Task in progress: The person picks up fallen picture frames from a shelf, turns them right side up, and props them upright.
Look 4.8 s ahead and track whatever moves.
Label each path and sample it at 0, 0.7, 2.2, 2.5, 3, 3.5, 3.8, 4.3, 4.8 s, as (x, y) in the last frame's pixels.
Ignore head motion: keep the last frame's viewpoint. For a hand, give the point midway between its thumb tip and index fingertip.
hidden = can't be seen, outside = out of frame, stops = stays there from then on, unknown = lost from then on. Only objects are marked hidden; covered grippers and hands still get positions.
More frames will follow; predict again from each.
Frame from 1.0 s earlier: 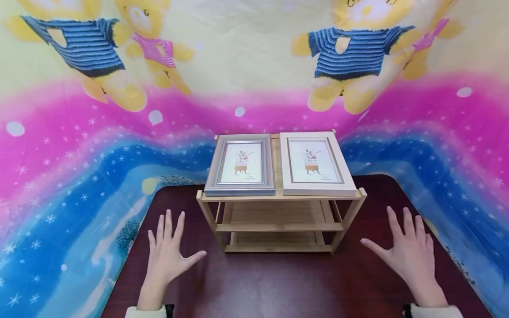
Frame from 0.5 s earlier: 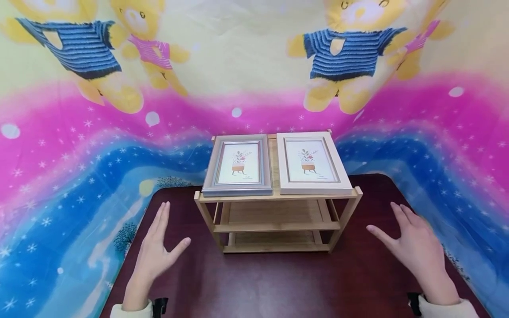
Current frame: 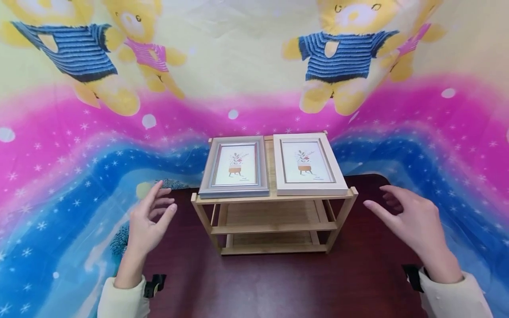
silver-gray picture frame: (235, 165) (235, 165) (235, 165) (237, 166) (235, 165) (232, 159) (231, 158) (229, 155) (229, 150)
left hand: (171, 195) (186, 165) (211, 153) (214, 155) (213, 158) (208, 154) (206, 153) (202, 151) (200, 147)
right hand: (376, 197) (331, 165) (261, 151) (261, 162) (262, 157) (261, 153) (262, 150) stops

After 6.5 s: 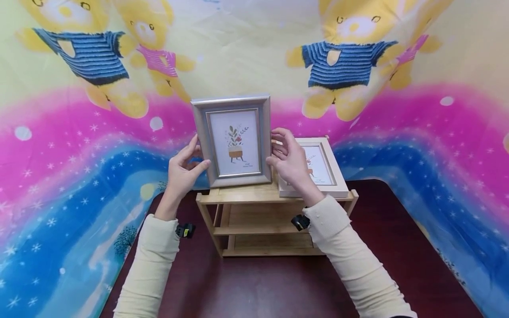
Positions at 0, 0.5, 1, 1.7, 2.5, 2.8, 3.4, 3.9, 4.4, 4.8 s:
left hand: (205, 148) (205, 148) (204, 149) (206, 153) (209, 158) (208, 156) (215, 152) (217, 157) (220, 159) (223, 160)
right hand: (271, 144) (272, 113) (268, 101) (263, 95) (244, 103) (244, 104) (244, 99) (240, 103) (235, 112) (235, 115)

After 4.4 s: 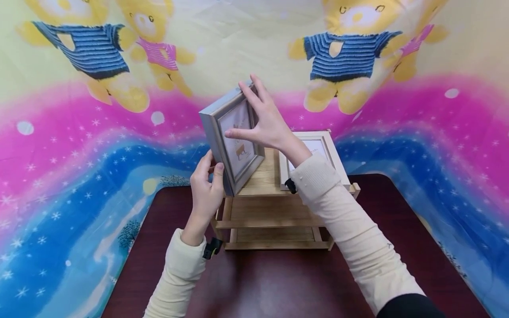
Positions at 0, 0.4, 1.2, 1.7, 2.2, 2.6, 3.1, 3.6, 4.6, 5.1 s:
left hand: (222, 153) (224, 155) (229, 154) (222, 155) (219, 154) (227, 156) (235, 150) (238, 152) (221, 153) (224, 153)
right hand: (236, 106) (236, 110) (230, 110) (230, 110) (231, 111) (233, 112) (232, 113) (229, 113) (217, 117) (216, 119)

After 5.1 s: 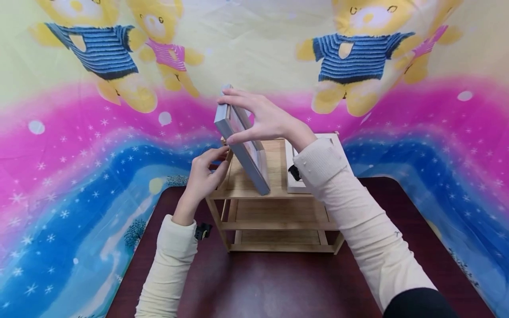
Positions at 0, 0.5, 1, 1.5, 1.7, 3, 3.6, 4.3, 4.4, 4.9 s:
left hand: (231, 154) (232, 153) (230, 156) (226, 154) (225, 157) (243, 164) (242, 160) (236, 158) (236, 158) (231, 156)
right hand: (224, 120) (225, 122) (227, 123) (222, 120) (222, 118) (234, 82) (238, 84) (247, 85) (249, 85) (256, 87)

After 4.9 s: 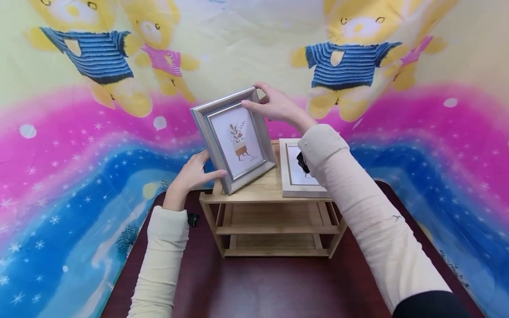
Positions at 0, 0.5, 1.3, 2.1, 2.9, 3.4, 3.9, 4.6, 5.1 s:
cream wooden picture frame: (314, 166) (314, 166) (314, 166) (314, 166) (314, 166) (314, 166) (311, 165) (317, 159) (318, 151)
left hand: (227, 160) (218, 154) (214, 152) (210, 151) (260, 177) (289, 181) (293, 185) (297, 184) (298, 179)
right hand: (251, 92) (257, 102) (267, 125) (272, 134) (324, 141) (339, 147) (334, 154) (341, 141) (349, 131)

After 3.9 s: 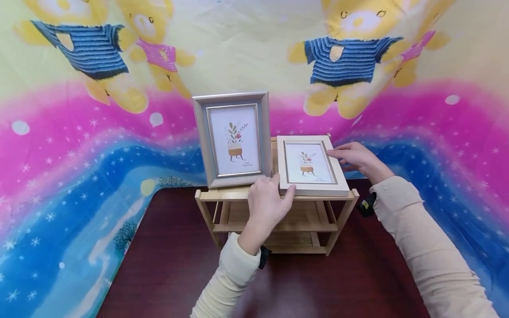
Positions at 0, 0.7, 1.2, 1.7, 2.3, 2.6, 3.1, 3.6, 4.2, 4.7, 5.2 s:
cream wooden picture frame: (309, 163) (314, 157) (316, 149) (319, 146) (321, 142) (322, 143) (323, 143) (323, 142) (326, 143) stops
left hand: (290, 184) (294, 183) (295, 177) (295, 175) (295, 171) (293, 166) (291, 135) (294, 137) (306, 146) (312, 149) (315, 151)
right hand: (332, 152) (340, 139) (347, 129) (351, 126) (357, 121) (359, 121) (359, 121) (352, 116) (349, 114) (360, 95) (357, 94)

